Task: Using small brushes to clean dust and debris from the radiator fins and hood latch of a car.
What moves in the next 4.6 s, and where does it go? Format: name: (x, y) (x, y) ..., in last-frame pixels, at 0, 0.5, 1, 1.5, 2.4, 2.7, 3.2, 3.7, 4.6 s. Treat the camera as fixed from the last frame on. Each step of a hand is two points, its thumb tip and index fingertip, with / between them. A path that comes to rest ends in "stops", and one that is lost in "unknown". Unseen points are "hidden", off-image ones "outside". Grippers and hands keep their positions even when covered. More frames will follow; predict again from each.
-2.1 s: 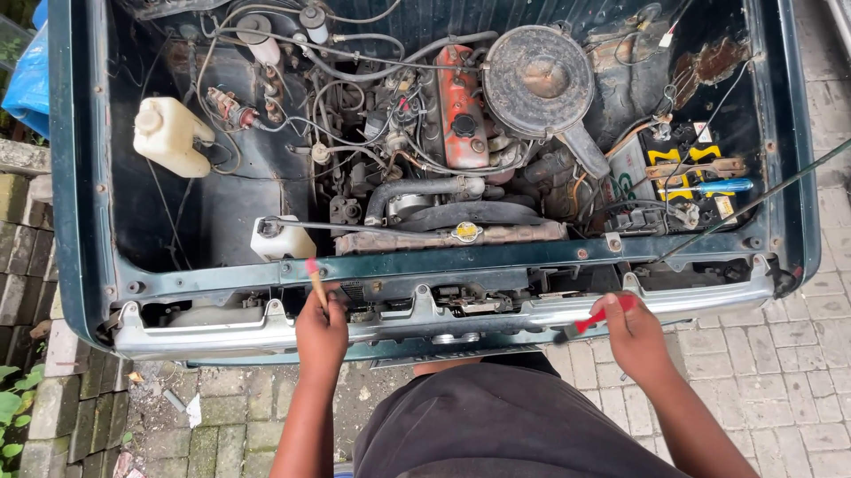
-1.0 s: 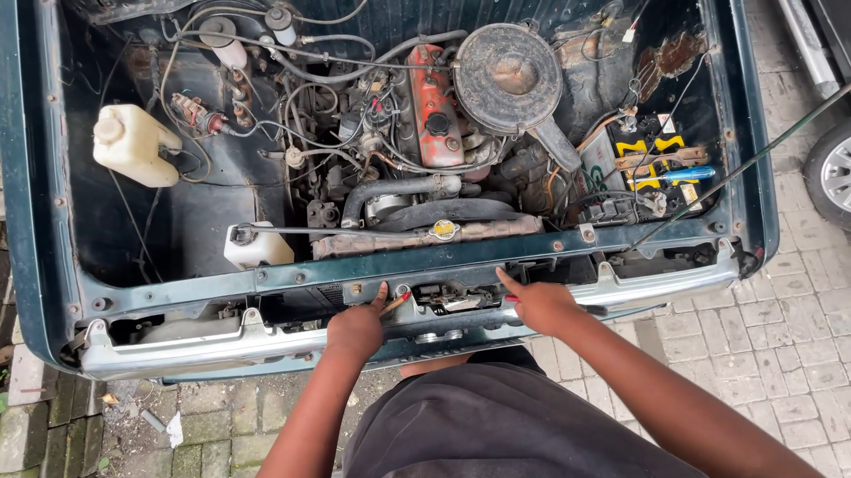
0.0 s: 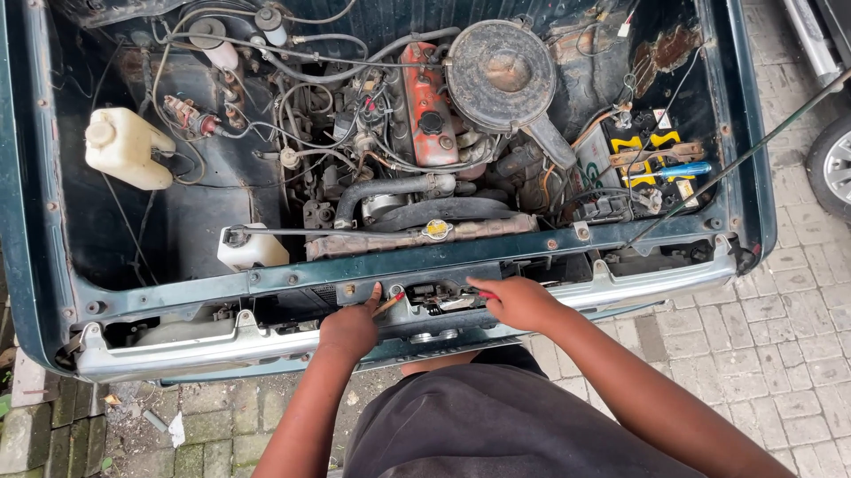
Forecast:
wooden-handled paintbrush with red tip: (379, 311) (380, 311) (380, 300) (406, 289) (395, 284) (334, 274) (325, 280) (361, 269) (373, 269)
red-handled brush with black bristles: (489, 296) (480, 309) (522, 275) (516, 273) (532, 281) (500, 301) (554, 274) (515, 285) (614, 281)
left hand: (366, 325)/(375, 290) (370, 325)/(376, 292) (376, 308)/(376, 293) (420, 276)/(423, 254) (401, 281)/(406, 265) (340, 268)/(349, 253) (326, 273)/(332, 254) (357, 260)/(371, 244) (362, 259)/(384, 246)
right hand: (491, 302)/(468, 283) (483, 318)/(464, 285) (525, 257)/(500, 254) (506, 267)/(511, 266) (520, 280)/(515, 272) (494, 306)/(487, 297) (554, 277)/(541, 266) (522, 291)/(505, 282) (612, 286)/(605, 274)

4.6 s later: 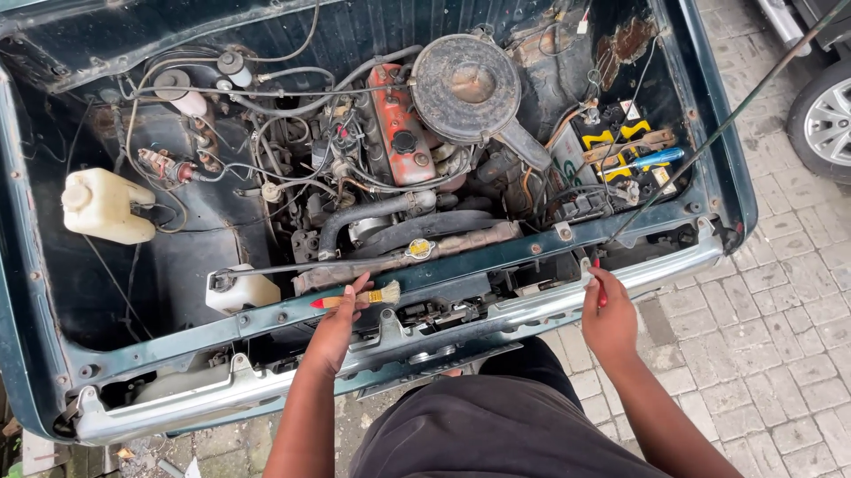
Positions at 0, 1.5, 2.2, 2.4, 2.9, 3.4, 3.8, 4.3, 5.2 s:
wooden-handled paintbrush with red tip: (356, 299) (351, 303) (293, 368) (286, 371) (274, 375) (249, 382) (233, 384) (225, 377) (230, 385)
red-handled brush with black bristles: (598, 279) (489, 330) (397, 333) (381, 350) (351, 342) (363, 335) (331, 349) (320, 344) (314, 354)
left hand: (344, 291)/(366, 274) (339, 294)/(363, 281) (292, 363)/(304, 350) (285, 367)/(299, 354) (273, 368)/(288, 355) (246, 377)/(264, 364) (231, 378)/(249, 366) (223, 371)/(243, 360) (227, 378)/(248, 365)
right hand: (597, 284)/(589, 273) (494, 334)/(476, 329) (405, 338)/(389, 332) (387, 341)/(373, 351) (360, 342)/(344, 340) (371, 335)/(353, 332) (333, 361)/(321, 347) (311, 353)/(308, 349) (314, 366)/(306, 363)

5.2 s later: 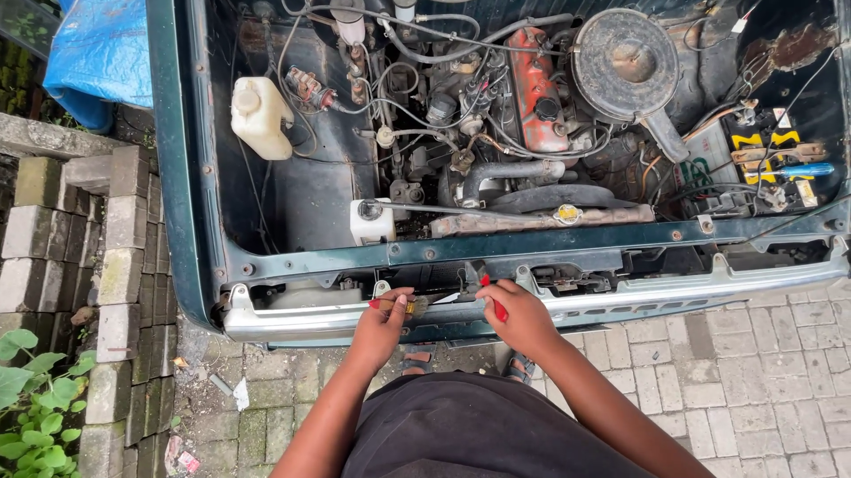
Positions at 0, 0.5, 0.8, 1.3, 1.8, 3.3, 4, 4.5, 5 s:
wooden-handled paintbrush with red tip: (398, 305) (396, 303) (399, 301) (438, 286) (464, 284) (428, 286) stops
red-handled brush with black bristles: (488, 291) (484, 292) (483, 295) (502, 321) (525, 331) (487, 290) (479, 295) (472, 302) (490, 277)
left hand: (400, 298)/(412, 292) (397, 296)/(409, 289) (400, 293)/(411, 285) (438, 286)/(442, 276) (470, 286)/(472, 281) (435, 288)/(436, 282) (436, 291)/(439, 284) (428, 290)/(431, 282) (429, 290)/(430, 282)
right hand: (488, 302)/(478, 298) (485, 306)/(472, 302) (483, 308)/(470, 303) (509, 334)/(489, 327) (532, 344)/(512, 337) (486, 303)/(471, 293) (482, 304)/(464, 301) (473, 309)/(457, 307) (493, 285)/(476, 280)

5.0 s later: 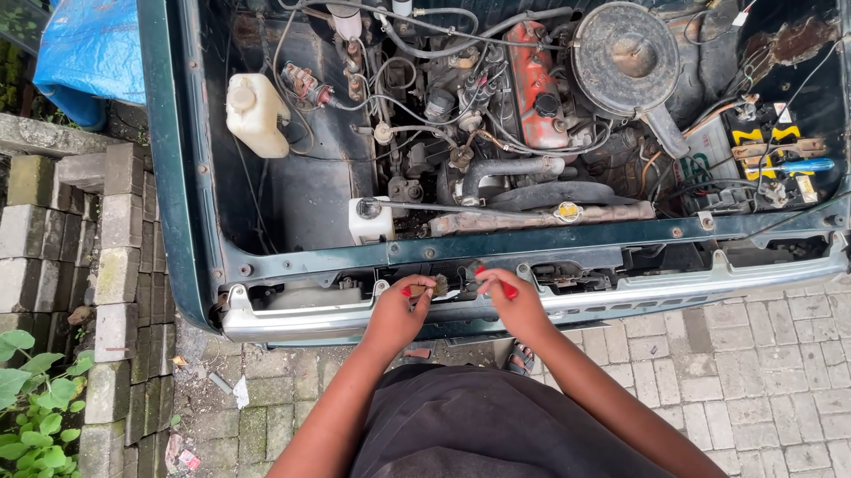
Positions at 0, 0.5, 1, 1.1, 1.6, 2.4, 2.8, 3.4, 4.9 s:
wooden-handled paintbrush with red tip: (424, 288) (425, 293) (424, 294) (423, 295) (420, 294) (430, 294) (428, 295) (419, 302) (442, 302)
red-handled brush with black bristles: (491, 278) (487, 285) (481, 288) (481, 287) (486, 299) (497, 314) (501, 307) (491, 294) (511, 302)
left hand: (429, 291)/(431, 283) (430, 294)/(433, 287) (428, 298)/(431, 290) (429, 297)/(431, 290) (424, 295)/(428, 288) (436, 296)/(440, 290) (433, 297)/(437, 291) (427, 305)/(431, 299) (446, 304)/(449, 297)
right hand: (494, 286)/(477, 281) (479, 286)/(471, 280) (482, 283)/(468, 288) (481, 286)/(465, 289) (487, 301)/(474, 305) (505, 314)/(487, 317) (505, 313)/(485, 309) (491, 303)/(475, 295) (521, 306)/(500, 303)

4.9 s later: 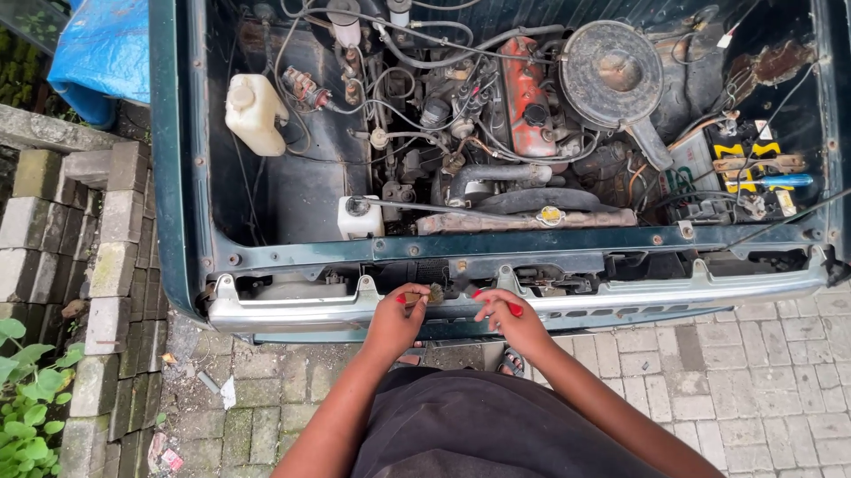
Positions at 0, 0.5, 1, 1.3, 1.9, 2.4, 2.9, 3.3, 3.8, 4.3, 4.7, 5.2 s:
wooden-handled paintbrush with red tip: (420, 296) (427, 292) (444, 277) (441, 269) (443, 269) (441, 288) (405, 304) (399, 303) (396, 308) (404, 303) (446, 329) (429, 296)
red-handled brush with black bristles: (488, 299) (482, 289) (503, 300) (513, 299) (523, 292) (499, 298) (431, 284) (422, 281) (418, 282) (428, 277) (480, 317) (521, 277)
left hand: (424, 298)/(428, 292) (429, 293)/(434, 287) (445, 279)/(451, 272) (444, 270)/(448, 265) (443, 272)/(449, 268) (442, 293)/(451, 282) (429, 307)/(429, 296) (425, 304)/(421, 298) (422, 307)/(415, 301) (429, 304)/(423, 298) (462, 341)/(466, 331) (434, 283)/(442, 280)
right hand: (497, 303)/(478, 300) (486, 297)/(468, 293) (510, 300)/(489, 302) (519, 301)/(498, 302) (527, 294)/(508, 292) (504, 296)/(482, 291) (491, 291)/(478, 265) (484, 276)/(462, 264) (491, 294)/(471, 268) (483, 310)/(465, 288) (487, 306)/(471, 318) (526, 281)/(510, 271)

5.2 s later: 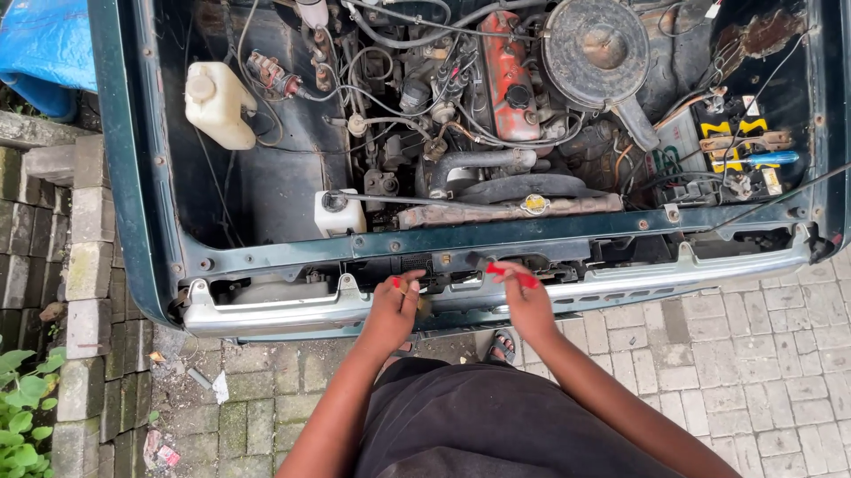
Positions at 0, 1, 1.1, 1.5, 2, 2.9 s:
wooden-handled paintbrush with red tip: (411, 295) (315, 242) (322, 242) (327, 243) stops
red-handled brush with black bristles: (504, 272) (449, 275) (464, 257) (437, 262) (444, 241) (433, 234)
left hand: (415, 282)/(424, 277) (291, 236)/(315, 220) (301, 230)/(325, 216) (307, 227)/(332, 214) (312, 231)/(333, 217) (312, 228)/(334, 223)
right hand: (510, 276)/(493, 266) (448, 279)/(432, 268) (464, 260)/(449, 243) (442, 265)/(425, 253) (447, 246)/(434, 229) (431, 234)/(422, 227)

